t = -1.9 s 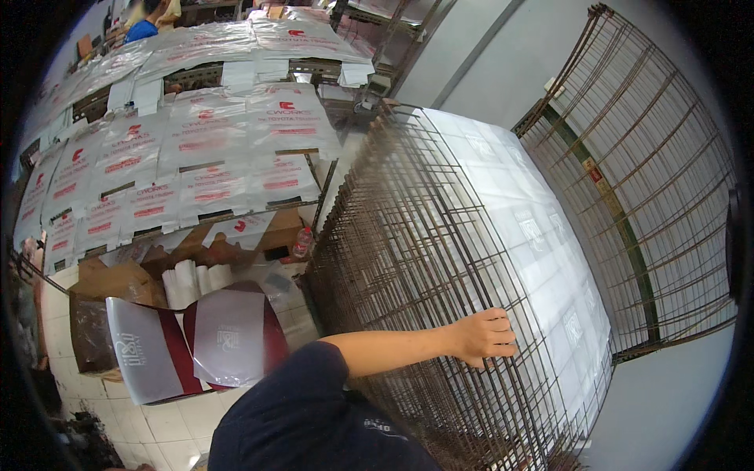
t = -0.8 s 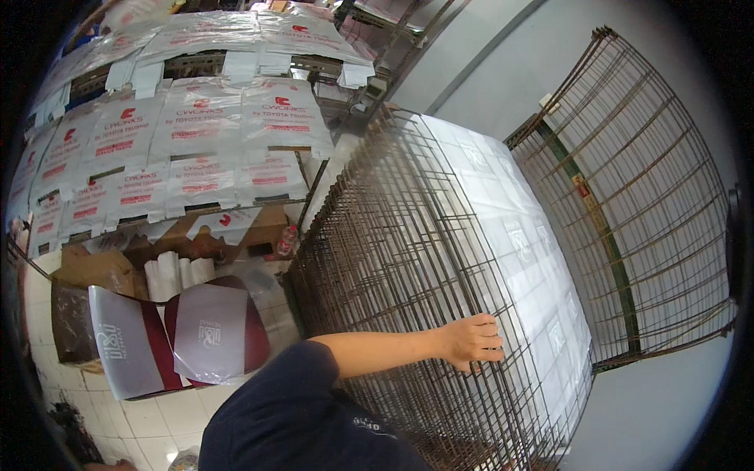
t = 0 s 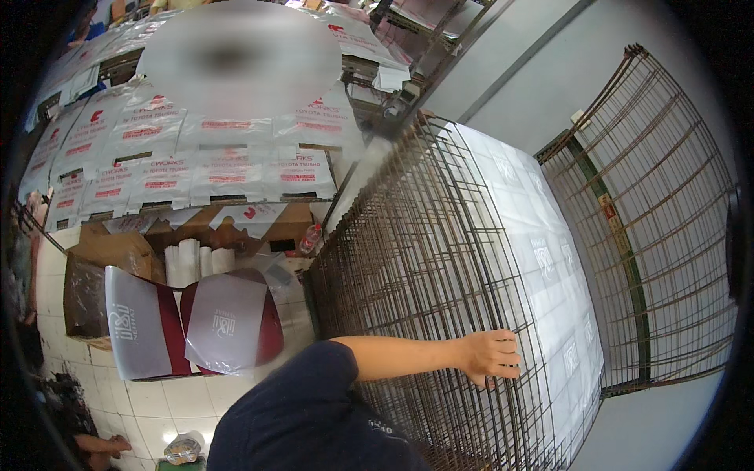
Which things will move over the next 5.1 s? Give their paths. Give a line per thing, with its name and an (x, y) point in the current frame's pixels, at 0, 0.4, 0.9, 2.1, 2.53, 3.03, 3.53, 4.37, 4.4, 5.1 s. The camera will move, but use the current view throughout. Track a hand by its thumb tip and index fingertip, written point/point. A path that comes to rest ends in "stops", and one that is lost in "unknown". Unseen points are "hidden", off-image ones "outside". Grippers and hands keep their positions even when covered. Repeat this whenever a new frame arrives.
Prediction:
left hand: (487, 380)/(510, 373) (488, 379)/(511, 373) (482, 388)/(505, 376) (483, 382)/(491, 352) (483, 381)/(494, 351) (485, 381)/(494, 350) (483, 383)/(494, 350) (481, 384)/(490, 352) stops

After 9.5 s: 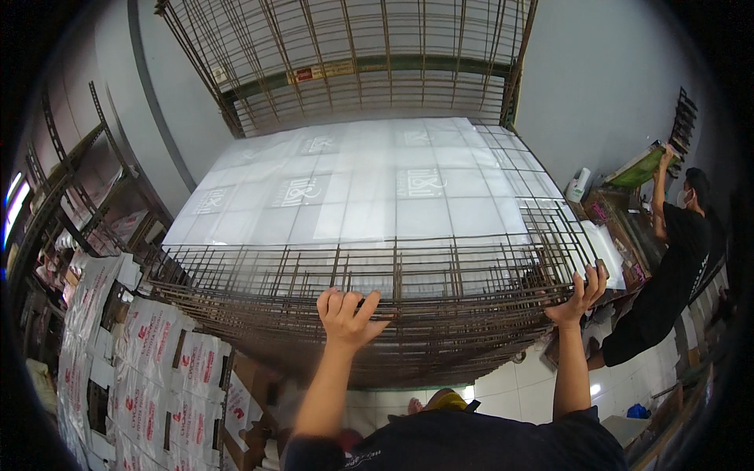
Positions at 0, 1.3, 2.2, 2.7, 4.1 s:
left hand: (391, 309)/(375, 296) (383, 312)/(352, 288) (357, 318)/(319, 299) (385, 316)/(345, 300) (390, 309)/(345, 302)
right hand: (542, 297)/(577, 270) (529, 317)/(560, 278) (548, 322)/(554, 306) (557, 330)/(563, 315) (569, 322)/(565, 319)

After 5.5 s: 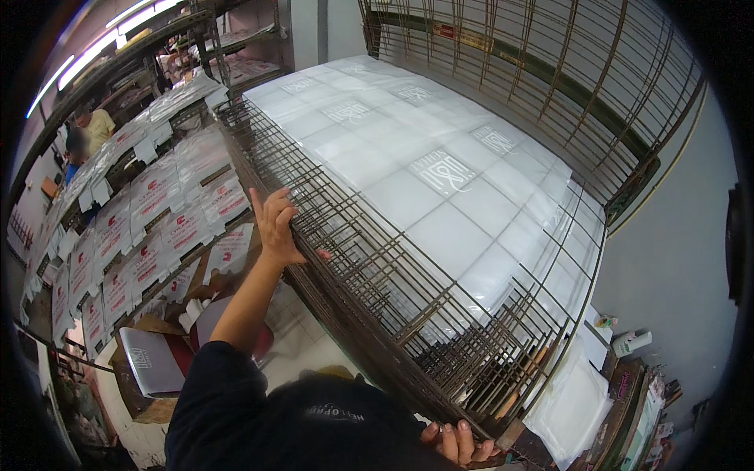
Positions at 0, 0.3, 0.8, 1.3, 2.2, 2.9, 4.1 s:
left hand: (331, 251)/(295, 209) (331, 251)/(296, 208) (331, 248)/(302, 209) (332, 250)/(305, 208) (331, 247)/(304, 208) (329, 253)/(296, 209) (411, 437)/(492, 417)
right hand: (430, 434)/(435, 425) (431, 433)/(433, 426) (440, 429)/(443, 425) (449, 427)/(447, 421) (439, 427)/(442, 421) (432, 430)/(437, 424) (421, 426)/(429, 425)

